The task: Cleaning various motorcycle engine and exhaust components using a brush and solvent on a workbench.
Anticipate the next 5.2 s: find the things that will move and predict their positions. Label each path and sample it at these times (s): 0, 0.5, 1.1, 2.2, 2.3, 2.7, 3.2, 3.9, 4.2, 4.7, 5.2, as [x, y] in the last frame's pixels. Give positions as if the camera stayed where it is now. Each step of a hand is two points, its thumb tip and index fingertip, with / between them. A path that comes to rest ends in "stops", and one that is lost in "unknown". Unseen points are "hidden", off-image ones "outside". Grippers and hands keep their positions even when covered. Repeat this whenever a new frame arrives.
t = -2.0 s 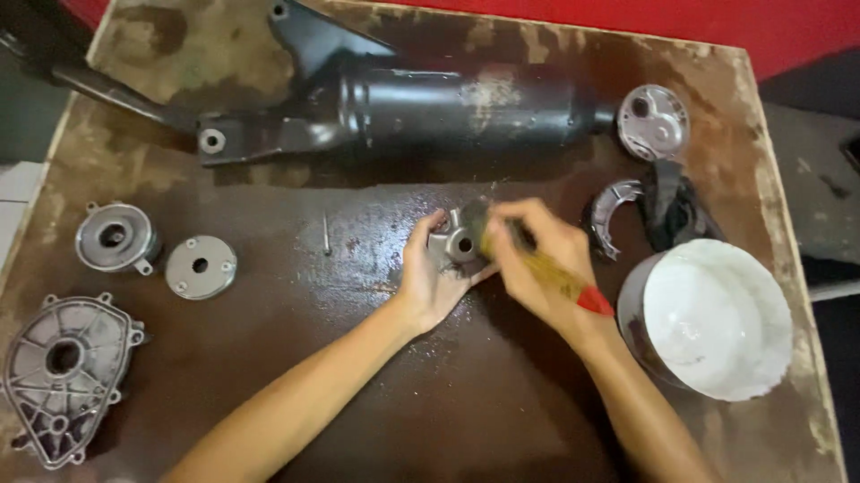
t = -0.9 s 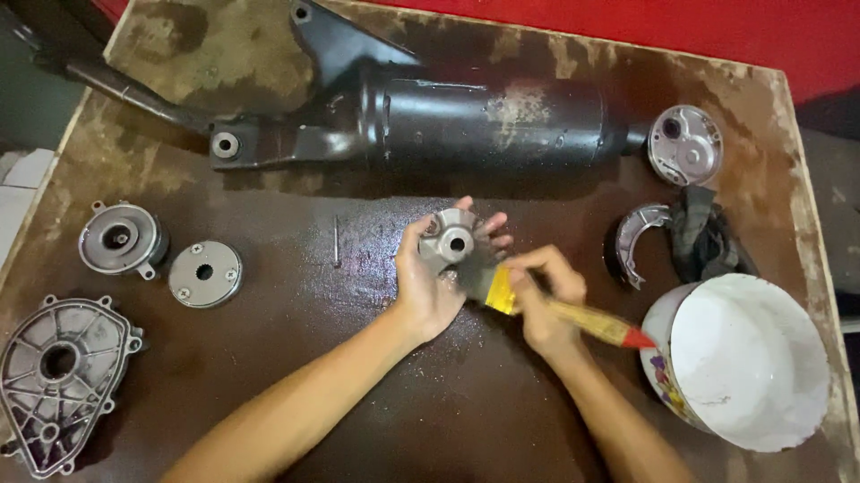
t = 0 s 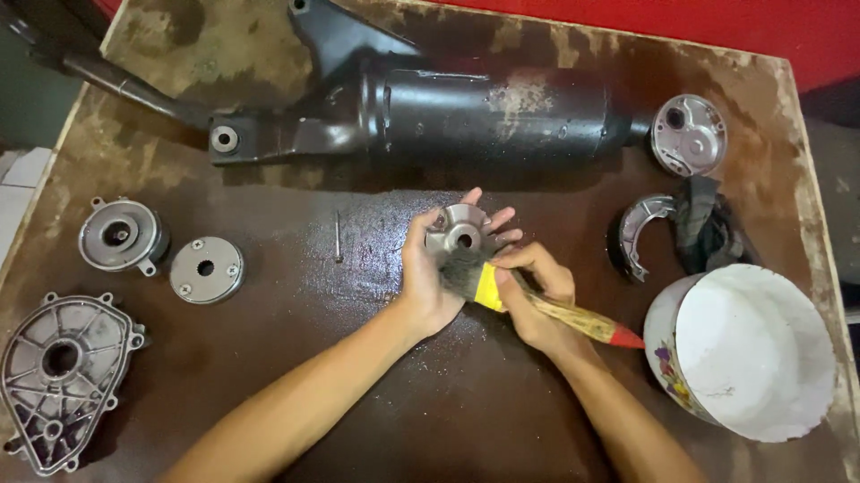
yellow paintbrush with red tip: [540, 305] [529, 302] [551, 274] [528, 303] [544, 282] [533, 301] [541, 291] [539, 290] [538, 286] [543, 280] [535, 288]
right hand: [512, 262]/[514, 263] [497, 268]/[500, 262] [511, 247]/[509, 245] [507, 256]/[514, 254] [501, 261]/[502, 257] [502, 264]/[503, 262] [496, 265]/[498, 261] [507, 257]/[509, 254] [494, 263]/[496, 258] stops

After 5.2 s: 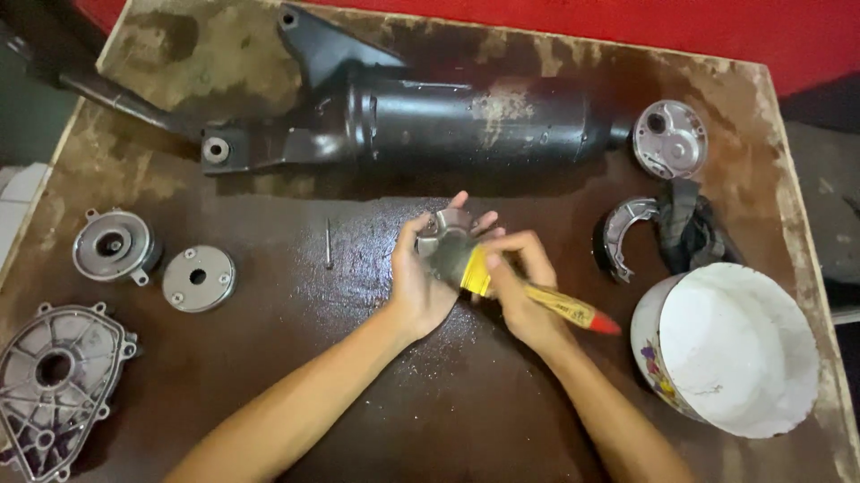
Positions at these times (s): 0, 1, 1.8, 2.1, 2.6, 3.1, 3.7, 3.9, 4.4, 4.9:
yellow paintbrush with red tip: [523, 290] [519, 298] [528, 281] [532, 274] [533, 273] [525, 277] [524, 292] [527, 284] [527, 277] [525, 274]
right hand: [478, 265]/[480, 261] [470, 272]/[477, 268] [488, 259]/[493, 252] [507, 243]/[513, 234] [501, 249]/[507, 238] [493, 256]/[497, 244] [503, 253]/[512, 246] [505, 249]/[512, 238] stops

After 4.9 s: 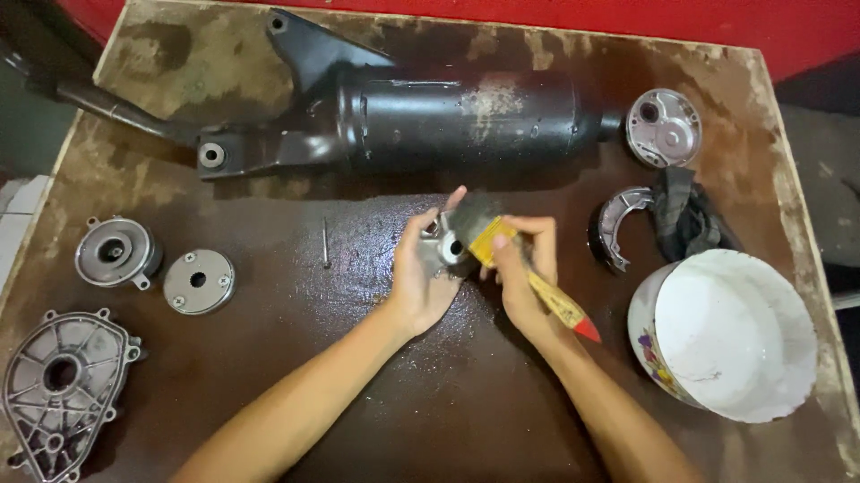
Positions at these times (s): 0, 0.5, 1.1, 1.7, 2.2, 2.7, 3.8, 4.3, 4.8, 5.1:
yellow paintbrush with red tip: [523, 271] [525, 275] [517, 297] [539, 274] [535, 282] [523, 285] [514, 303] [521, 293] [526, 279] [517, 292]
left hand: [428, 212]/[464, 192] [428, 209]/[466, 190] [426, 211]/[465, 193] [407, 207]/[446, 181] [410, 208]/[448, 182] [425, 207]/[465, 187] [427, 210]/[465, 189] [433, 210]/[473, 190] stops
right hand: [503, 240]/[511, 231] [504, 239]/[506, 230] [484, 263]/[490, 261] [512, 241]/[515, 237] [513, 239]/[515, 236] [505, 241]/[509, 236] [483, 270]/[490, 257] [503, 251]/[516, 236] [510, 242]/[517, 229] [500, 252]/[509, 239]

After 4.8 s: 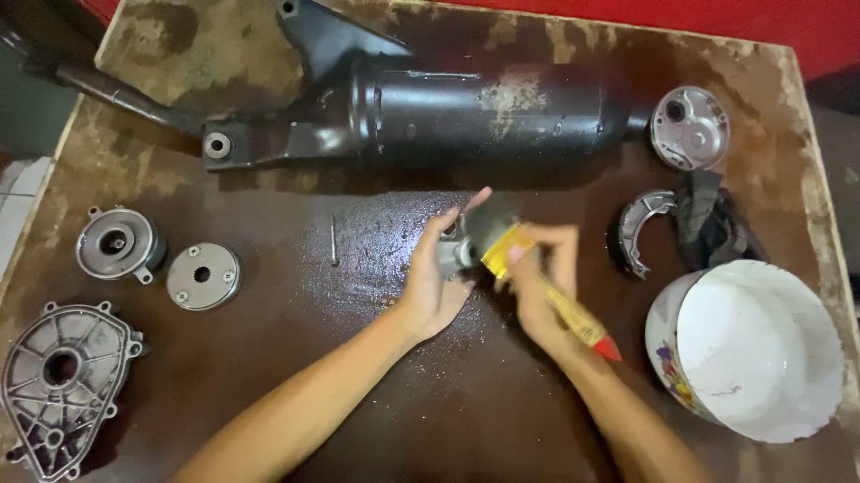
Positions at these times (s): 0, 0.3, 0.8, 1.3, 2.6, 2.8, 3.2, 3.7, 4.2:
round silver metal ramp plate with center hole: [466, 248] [464, 247] [466, 251] [470, 249] [461, 244] [456, 243] [449, 244] stops
yellow paintbrush with red tip: [540, 282] [531, 296] [543, 285] [543, 278] [551, 275] [545, 283] [542, 298] [551, 296] [535, 296]
left hand: [448, 209]/[491, 190] [448, 211]/[489, 194] [445, 212]/[487, 192] [446, 214]/[487, 194] [432, 208]/[473, 185] [429, 207]/[469, 185] [422, 208]/[462, 183] stops
right hand: [525, 242]/[532, 230] [514, 253]/[524, 240] [518, 251]/[528, 236] [519, 247]/[527, 235] [525, 243]/[526, 237] [502, 260]/[501, 260] [511, 258]/[513, 257] [520, 257]/[523, 257] [506, 259]/[509, 255]

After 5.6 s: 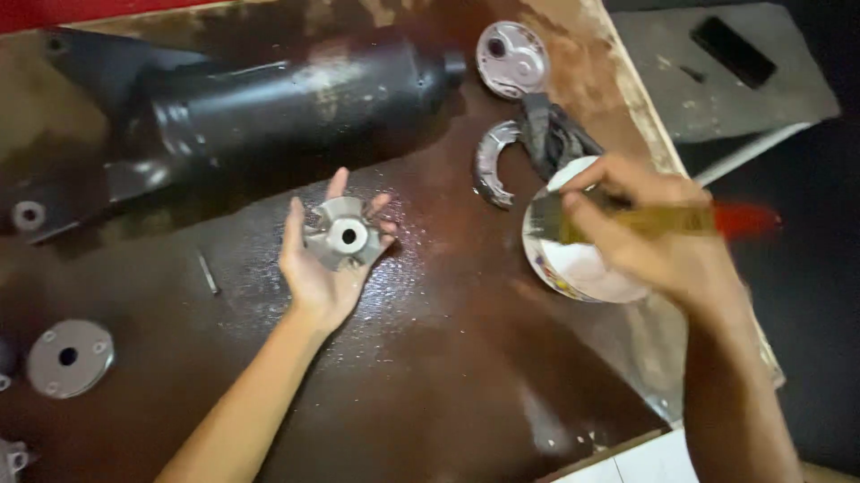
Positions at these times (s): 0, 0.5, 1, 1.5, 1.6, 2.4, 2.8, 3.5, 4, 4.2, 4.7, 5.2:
round silver metal ramp plate with center hole: [345, 235] [338, 238] [349, 246] [339, 243] [340, 241] [342, 236] [334, 237] [334, 233] [330, 235] [325, 233] [330, 233] [334, 235]
yellow paintbrush with red tip: [648, 220] [659, 212] [408, 261] [406, 256] [412, 237] [409, 230] [402, 263] [413, 241] [412, 248] [406, 244] [415, 240] [405, 248]
left hand: [291, 200]/[345, 171] [298, 205]/[337, 172] [312, 212]/[352, 179] [304, 209]/[342, 174] [305, 207]/[342, 173] [298, 207]/[336, 171] [291, 207]/[329, 169] [292, 209]/[327, 172] [290, 207]/[323, 170] [283, 206]/[320, 168] [286, 208]/[322, 170] [293, 205]/[331, 168]
right hand: [565, 202]/[571, 192] [586, 211]/[577, 197] [354, 239]/[350, 221] [355, 238]/[348, 225] [354, 227]/[350, 215] [352, 229]/[350, 215] [353, 238]/[349, 220] [356, 232]/[356, 214] [360, 233]/[353, 218] [352, 239]/[348, 220] [356, 230]/[352, 216] [351, 243]/[344, 223]

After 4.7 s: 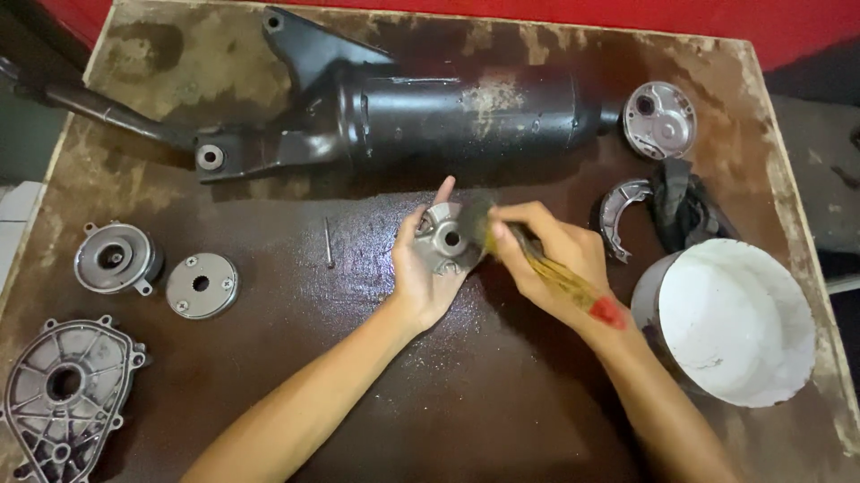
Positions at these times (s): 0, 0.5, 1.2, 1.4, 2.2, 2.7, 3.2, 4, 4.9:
yellow paintbrush with red tip: [542, 266] [530, 271] [536, 270] [533, 277] [537, 289] [543, 278] [555, 274] [550, 265] [524, 281]
left hand: [418, 206]/[455, 178] [428, 205]/[465, 178] [434, 212]/[469, 184] [435, 212]/[472, 185] [419, 204]/[454, 177] [419, 203]/[452, 177] [416, 203]/[450, 176] [418, 204]/[452, 178] [432, 201]/[468, 180]
right hand: [487, 243]/[484, 228] [479, 254]/[476, 233] [486, 247]/[482, 230] [488, 253]/[484, 231] [498, 258]/[496, 253] [500, 257]/[496, 253] [513, 243]/[511, 241] [511, 241]/[513, 238] [498, 248]/[501, 239]

